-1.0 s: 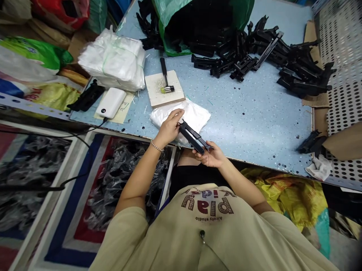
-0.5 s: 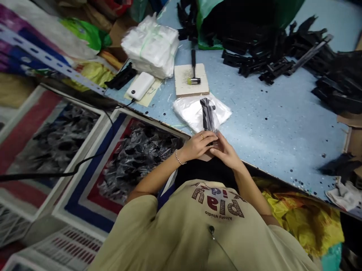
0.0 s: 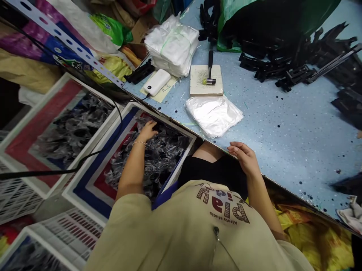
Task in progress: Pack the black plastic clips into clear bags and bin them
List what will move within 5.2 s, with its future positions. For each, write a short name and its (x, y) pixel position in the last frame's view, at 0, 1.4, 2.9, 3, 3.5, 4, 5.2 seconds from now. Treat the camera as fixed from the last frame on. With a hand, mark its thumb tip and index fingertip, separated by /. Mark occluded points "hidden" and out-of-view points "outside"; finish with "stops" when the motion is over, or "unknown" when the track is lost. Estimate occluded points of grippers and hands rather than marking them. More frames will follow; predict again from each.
pile of black plastic clips: (303, 64) (324, 68) (297, 107) (294, 107) (301, 109) (294, 111) (294, 111)
black plastic clip: hidden hidden hidden hidden hidden (275, 150) (269, 164)
right hand: (233, 147)/(230, 145) (333, 49)/(328, 57) outside (361, 76)/(360, 87) (322, 98)/(318, 92) (268, 161)/(269, 154) (294, 160)/(275, 169)

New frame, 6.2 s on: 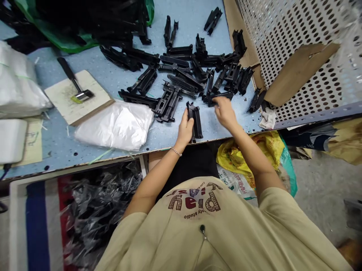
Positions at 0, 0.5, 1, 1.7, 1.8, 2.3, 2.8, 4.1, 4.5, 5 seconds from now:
black plastic clip: (195, 122) (199, 122) (205, 122) stops
black plastic clip: (218, 98) (204, 118) (188, 132) (185, 137) (186, 136) (178, 128) (193, 125) (190, 124) stops
black plastic clip: hidden hidden hidden hidden hidden (206, 83) (208, 82) (175, 139) (169, 131) (187, 126)
left hand: (194, 118)/(189, 106) (202, 115)/(205, 107) (195, 128)/(187, 112) (193, 128)/(189, 122) (193, 128)/(187, 120) (179, 118)/(176, 111) (191, 122)/(190, 111) (185, 128)/(185, 120) (175, 122)/(175, 114) (185, 121)/(182, 111)
right hand: (211, 109)/(208, 110) (215, 117)/(202, 127) (195, 123)/(200, 119) (190, 122)/(206, 126) (192, 112)/(204, 128) (183, 150)/(194, 147) (209, 91)/(214, 90) (189, 126)/(198, 124) (182, 150)/(190, 152) (182, 91)/(187, 86)

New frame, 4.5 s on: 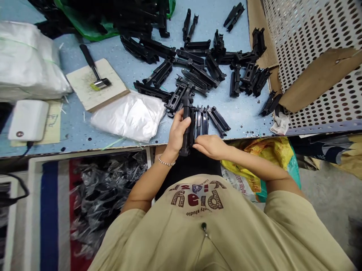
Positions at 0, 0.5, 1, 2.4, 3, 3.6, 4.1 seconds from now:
black plastic clip: (201, 123) (201, 123) (201, 123) (201, 123) (201, 123) (201, 123) (212, 122)
black plastic clip: (186, 126) (198, 124) stops
black plastic clip: (197, 78) (195, 76) (211, 83) (181, 123) (184, 122) (188, 121) (188, 121)
black plastic clip: hidden hidden hidden (227, 78) (188, 114) (178, 118) (176, 124)
left hand: (188, 118)/(188, 110) (195, 118)/(193, 108) (198, 106)/(196, 94) (183, 114)/(179, 111) (197, 113)/(198, 107) (182, 113)/(186, 113) (176, 116)/(172, 112)
right hand: (192, 146)/(198, 149) (196, 88)/(201, 83) (213, 95)/(215, 104) (210, 90)/(215, 93) (206, 108)/(203, 118) (183, 141)/(191, 144) (215, 123)/(212, 111)

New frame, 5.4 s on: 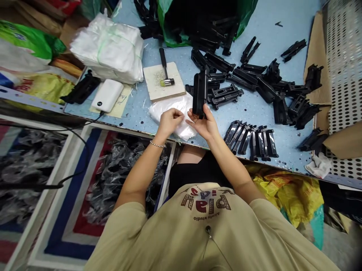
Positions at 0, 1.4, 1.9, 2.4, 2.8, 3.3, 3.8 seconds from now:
black plastic clip: (233, 134) (233, 134) (232, 138) (226, 121) (231, 99) (201, 95) (188, 131)
black plastic clip: (200, 94) (191, 119) hidden hidden hidden hidden hidden
clear plastic bag: (181, 120) (191, 118) hidden hidden hidden hidden hidden
clear plastic bag: hidden hidden hidden hidden (184, 118) (180, 121) (179, 129)
left hand: (180, 117)/(181, 119) (187, 138)/(202, 125) unknown
right hand: (203, 103)/(197, 109) (201, 124)/(191, 133) (229, 135)/(223, 128) (235, 123)/(229, 112) (229, 120)/(227, 115) (201, 108)/(199, 111) (197, 133)/(189, 142)

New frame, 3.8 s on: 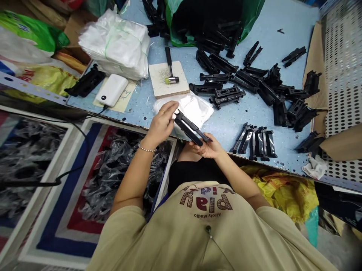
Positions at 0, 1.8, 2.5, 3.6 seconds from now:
black plastic clip: (243, 139) (231, 129) (205, 92) (210, 93)
left hand: (171, 119)/(181, 104) (180, 140)/(183, 138) (189, 115)/(184, 112) (187, 115)/(184, 116)
right hand: (199, 131)/(191, 139) (227, 140)/(235, 127) (209, 99)/(203, 103) (214, 98)/(208, 102)

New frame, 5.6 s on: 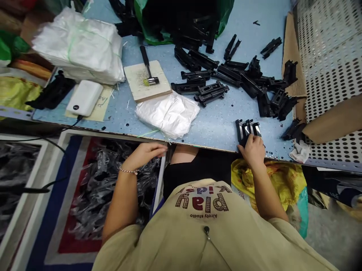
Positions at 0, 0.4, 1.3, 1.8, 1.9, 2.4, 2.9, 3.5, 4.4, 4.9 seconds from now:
black plastic clip: (256, 131) (256, 131) (256, 131) (256, 131) (256, 131) (241, 129) (200, 96) (192, 93) (183, 124) hidden
black plastic clip: (243, 132) (226, 122) (190, 128) (164, 147) hidden hidden hidden hidden hidden hidden
clear plastic bag: hidden (175, 117) (177, 126) (164, 147) hidden hidden hidden hidden hidden hidden
clear plastic bag: hidden hidden hidden hidden hidden hidden (173, 118) (172, 117) (183, 121) hidden
left hand: (169, 141)/(172, 143) (181, 116)/(178, 118) (173, 129)/(185, 116) (159, 163)/(164, 157) (151, 166)/(153, 162) (181, 138)/(180, 140) (179, 115)/(177, 118) (169, 120)/(175, 120) (186, 143)/(195, 129) unknown
right hand: (239, 143)/(247, 133) (226, 131)/(225, 129) (194, 126)/(187, 135) (210, 150)/(201, 144) (231, 138)/(228, 131) (237, 137)/(237, 137) (207, 105)/(196, 110) (194, 97)/(188, 103) (190, 122)/(184, 130) (188, 126)/(181, 125)

